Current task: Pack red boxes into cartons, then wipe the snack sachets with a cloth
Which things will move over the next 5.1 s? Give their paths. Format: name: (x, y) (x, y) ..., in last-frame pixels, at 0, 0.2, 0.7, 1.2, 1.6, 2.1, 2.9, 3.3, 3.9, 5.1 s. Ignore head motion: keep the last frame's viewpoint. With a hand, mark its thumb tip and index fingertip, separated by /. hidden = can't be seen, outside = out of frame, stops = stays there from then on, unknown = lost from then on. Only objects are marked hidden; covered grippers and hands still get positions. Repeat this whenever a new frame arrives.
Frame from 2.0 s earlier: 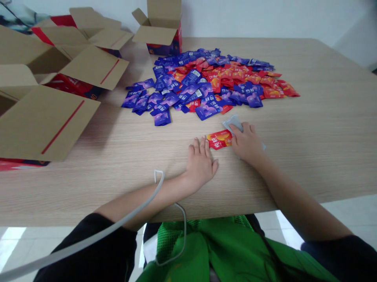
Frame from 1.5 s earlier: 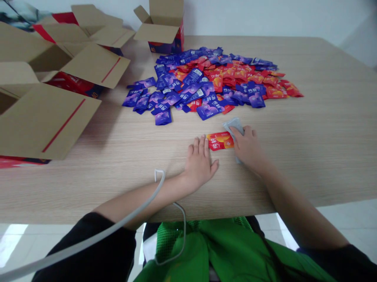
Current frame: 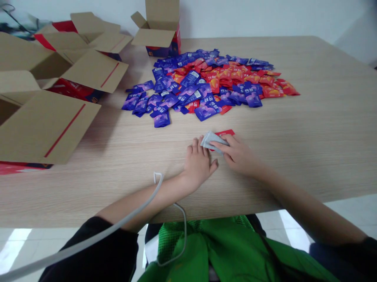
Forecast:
light grey cloth: (215, 141) (228, 142) (246, 131) (212, 129) (236, 125) (208, 128) (221, 125) (225, 133) (236, 126) (204, 130)
right hand: (225, 151)/(211, 143) (235, 154)/(221, 144) (251, 138)/(238, 129) (211, 142)/(205, 131) (236, 136)/(231, 125) (215, 141)/(203, 132) (226, 139)/(214, 129) (228, 144)/(216, 137) (237, 130)/(228, 115) (204, 142)/(198, 131)

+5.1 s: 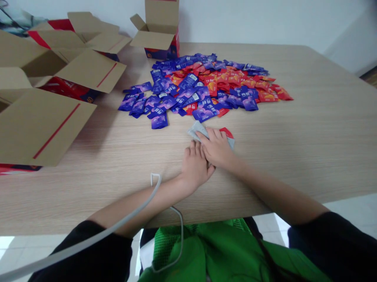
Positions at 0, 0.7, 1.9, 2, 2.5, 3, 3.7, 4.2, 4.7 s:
light grey cloth: (202, 132) (234, 127) (223, 126) (205, 127) (218, 127) (231, 123) (230, 124) (214, 112) (219, 124)
right hand: (201, 144)/(196, 133) (235, 136)/(229, 124) (224, 130)/(215, 116) (207, 136)/(200, 123) (216, 139)/(216, 126) (231, 130)/(225, 117) (228, 136)/(225, 123) (217, 128)/(208, 111) (219, 135)/(216, 122)

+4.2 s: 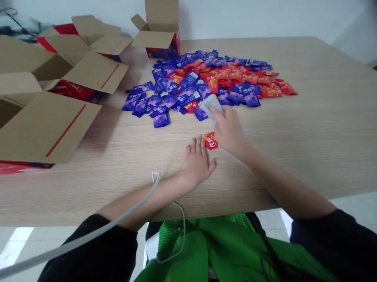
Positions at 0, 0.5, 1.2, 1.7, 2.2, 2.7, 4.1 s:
light grey cloth: (213, 110) (219, 121) (222, 110) (215, 120) (233, 116) (206, 123) (230, 122)
right hand: (217, 125)/(207, 108) (219, 132)/(216, 120) (226, 121)/(219, 108) (216, 132)/(212, 120) (234, 126)/(231, 114) (206, 135)/(202, 125) (229, 132)/(227, 120)

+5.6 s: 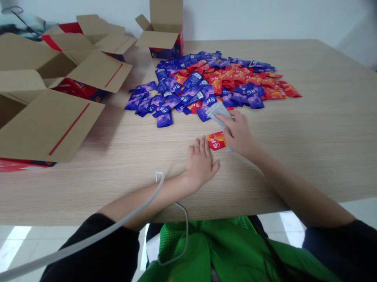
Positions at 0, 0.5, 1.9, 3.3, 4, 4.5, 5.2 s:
light grey cloth: (221, 116) (230, 122) (231, 114) (210, 126) (228, 115) (231, 121) (216, 126)
right hand: (226, 129)/(215, 116) (230, 135)/(226, 122) (233, 127)/(226, 114) (210, 140)/(205, 129) (230, 129)/(223, 115) (228, 134)/(227, 122) (216, 139)/(212, 127)

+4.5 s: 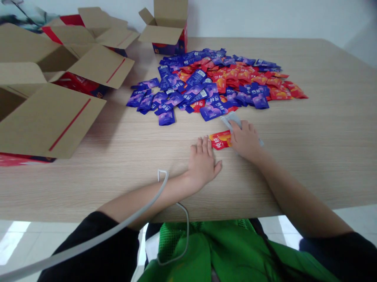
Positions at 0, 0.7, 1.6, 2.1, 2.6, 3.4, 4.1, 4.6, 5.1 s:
light grey cloth: (234, 121) (220, 126) (213, 128) (239, 118) (220, 126) (212, 129) (261, 131) (257, 135) (269, 143)
right hand: (232, 134)/(231, 122) (219, 139)/(215, 127) (214, 141)/(207, 130) (243, 129)/(235, 118) (221, 139)/(217, 127) (213, 142)/(207, 132) (262, 130)/(257, 122) (261, 147)/(256, 136) (282, 135)/(275, 126)

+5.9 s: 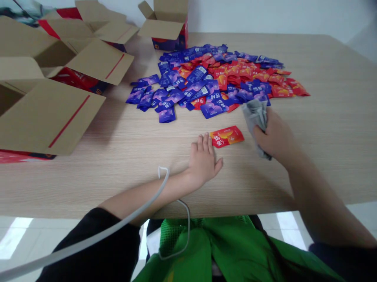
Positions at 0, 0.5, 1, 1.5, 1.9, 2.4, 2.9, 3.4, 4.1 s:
light grey cloth: (257, 123) (216, 137) (242, 139) (215, 134) (229, 131) (228, 129) (232, 130) (236, 122) (238, 134)
right hand: (251, 128)/(250, 115) (217, 143)/(212, 130) (244, 140)/(240, 131) (214, 140)/(209, 129) (225, 137)/(225, 126) (225, 133)/(220, 125) (233, 140)/(228, 130) (236, 127)/(229, 119) (241, 145)/(234, 133)

